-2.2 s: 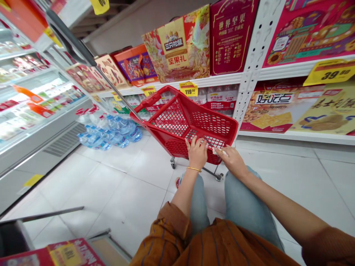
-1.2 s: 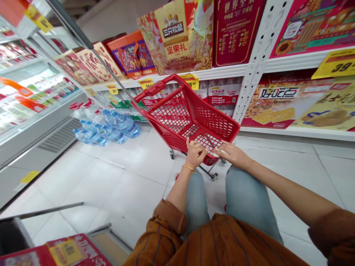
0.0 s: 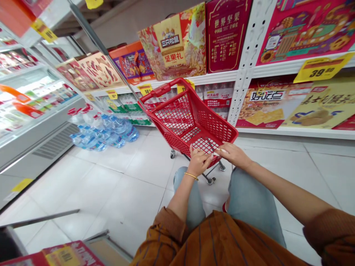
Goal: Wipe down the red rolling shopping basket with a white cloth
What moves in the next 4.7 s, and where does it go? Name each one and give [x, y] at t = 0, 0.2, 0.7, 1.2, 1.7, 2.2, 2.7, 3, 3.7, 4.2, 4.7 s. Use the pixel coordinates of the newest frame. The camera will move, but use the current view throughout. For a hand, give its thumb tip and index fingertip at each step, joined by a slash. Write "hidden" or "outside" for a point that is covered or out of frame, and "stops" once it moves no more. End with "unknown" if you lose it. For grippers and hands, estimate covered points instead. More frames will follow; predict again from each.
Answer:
red rolling shopping basket: [192, 124] [193, 125] [198, 128] [205, 131] [208, 131] [207, 131] [201, 130] stops
small white cloth: [218, 152] [217, 154] [214, 162] [211, 168] [207, 170] [203, 168] [192, 164] [190, 163] [203, 165] [193, 166] [204, 167]
left hand: [212, 157]/[212, 157] [210, 158]/[207, 164] [205, 164]/[201, 172] [202, 164]/[197, 173] [198, 164]/[197, 172] [194, 161]/[195, 167] [187, 164]/[192, 161] [185, 164]/[192, 160] [190, 164]/[192, 163] stops
right hand: [221, 153]/[216, 152] [219, 156]/[215, 154] [216, 165]/[211, 163] [213, 171]/[209, 167] [210, 173]/[205, 168] [206, 170]/[201, 166] [197, 167]/[192, 163] [191, 168]/[189, 161] [210, 168]/[200, 165] [196, 173]/[190, 167] [212, 169]/[200, 169]

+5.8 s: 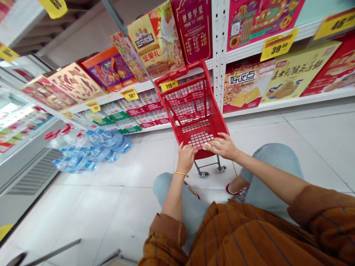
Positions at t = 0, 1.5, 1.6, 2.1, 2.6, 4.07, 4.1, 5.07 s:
small white cloth: [206, 146] [219, 144] [212, 154] hidden hidden hidden hidden hidden
left hand: [196, 150]/[197, 150] [189, 151]/[196, 147] [188, 151]/[195, 148] [186, 149]/[193, 148] [187, 149]/[192, 150] [190, 150]/[195, 147] [191, 150]/[196, 148] [189, 153]/[196, 147]
right hand: [211, 147]/[203, 147] [224, 149]/[216, 148] [218, 157]/[210, 157] [195, 161]/[187, 161] [198, 165]/[192, 165] stops

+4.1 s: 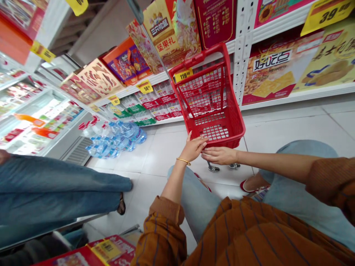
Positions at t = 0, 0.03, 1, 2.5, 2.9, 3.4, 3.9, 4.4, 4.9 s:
left hand: [205, 143]/[211, 141] [206, 143]/[211, 141] [203, 146]/[211, 141] [203, 148]/[212, 141] [209, 148]/[216, 139] [209, 147]/[216, 140] [207, 150]/[214, 139] [208, 151]/[219, 145] [207, 152]/[217, 146]

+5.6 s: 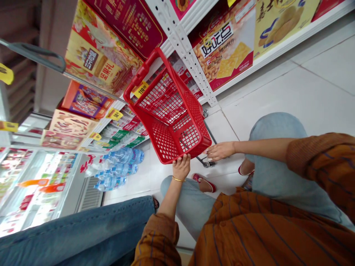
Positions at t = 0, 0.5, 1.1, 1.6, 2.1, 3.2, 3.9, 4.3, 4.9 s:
red rolling shopping basket: [168, 113] [169, 115] [168, 115] [168, 117] [163, 117] [160, 121] [167, 115] [168, 114] [170, 112]
small white cloth: hidden [208, 141] [209, 141] [210, 140] [191, 135] [180, 127] [179, 141] [181, 144] [185, 154]
left hand: [187, 161]/[190, 154] [194, 156]/[192, 147] [195, 152]/[191, 141] [194, 155]/[189, 144] [191, 143]/[193, 139] [187, 151]/[189, 147] [177, 161]/[181, 160] [176, 162]/[176, 155] [177, 164]/[176, 152]
right hand: [213, 160]/[211, 165] [206, 152]/[202, 144] [211, 148]/[206, 139] [212, 146]/[208, 137] [195, 143]/[189, 133] [182, 128]/[178, 121] [178, 154]/[178, 135] [188, 149]/[178, 145] [188, 159]/[180, 154]

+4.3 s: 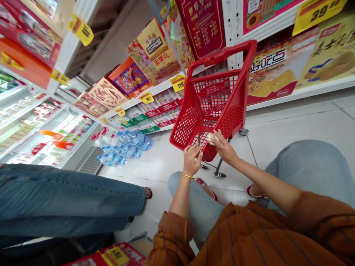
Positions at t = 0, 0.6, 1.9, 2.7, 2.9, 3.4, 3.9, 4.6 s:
small white cloth: [211, 138] [209, 150] [212, 142] [216, 148] [217, 134] [214, 134] [217, 147] [215, 128]
left hand: [202, 153]/[204, 146] [203, 154]/[206, 143] [206, 147]/[211, 134] [207, 146]/[211, 134] [209, 143]/[211, 132] [207, 145]/[212, 132] [206, 146]/[211, 131] [209, 141]/[214, 128]
right hand: [216, 145]/[210, 138] [211, 156]/[205, 148] [213, 147]/[213, 137] [220, 154]/[218, 144] [217, 142]/[219, 130] [216, 141]/[216, 131] [219, 153]/[216, 144] [216, 130]/[218, 119]

